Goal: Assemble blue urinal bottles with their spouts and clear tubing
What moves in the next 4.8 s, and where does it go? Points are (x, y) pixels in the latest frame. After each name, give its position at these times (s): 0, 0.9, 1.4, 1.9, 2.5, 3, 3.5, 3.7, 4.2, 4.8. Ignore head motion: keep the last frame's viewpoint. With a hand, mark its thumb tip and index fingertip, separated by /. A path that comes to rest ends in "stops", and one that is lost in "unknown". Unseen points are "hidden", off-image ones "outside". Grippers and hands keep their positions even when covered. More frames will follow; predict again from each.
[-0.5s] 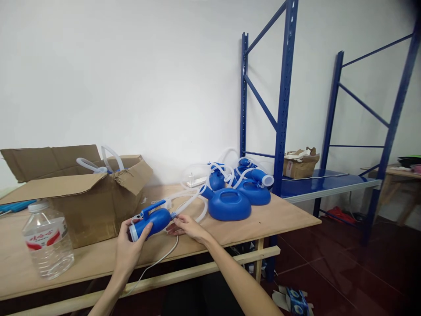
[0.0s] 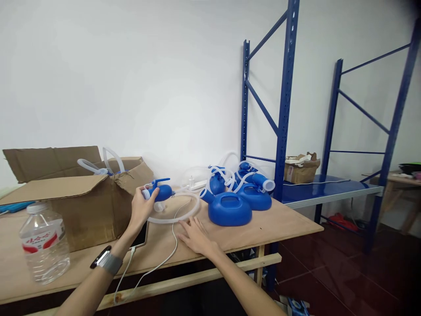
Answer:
blue urinal spout with white rim: (159, 192) (202, 210) stops
clear corrugated tubing: (179, 219) (166, 235) (166, 231) (167, 227) (149, 216) (151, 216) (146, 214) (143, 213) (144, 217) (144, 219)
blue urinal bottle: (229, 209) (229, 209) (234, 211) (228, 214) (226, 217) stops
left hand: (156, 188)/(148, 188) (174, 188)/(171, 196) unknown
right hand: (177, 235)/(178, 221) (192, 227)/(194, 233) (212, 206)/(215, 193) (209, 210)/(212, 195) (210, 217)/(211, 197) (210, 216)/(211, 195) (210, 206)/(215, 186) (211, 203)/(210, 193) (212, 193)/(213, 198) (208, 199)/(216, 201)

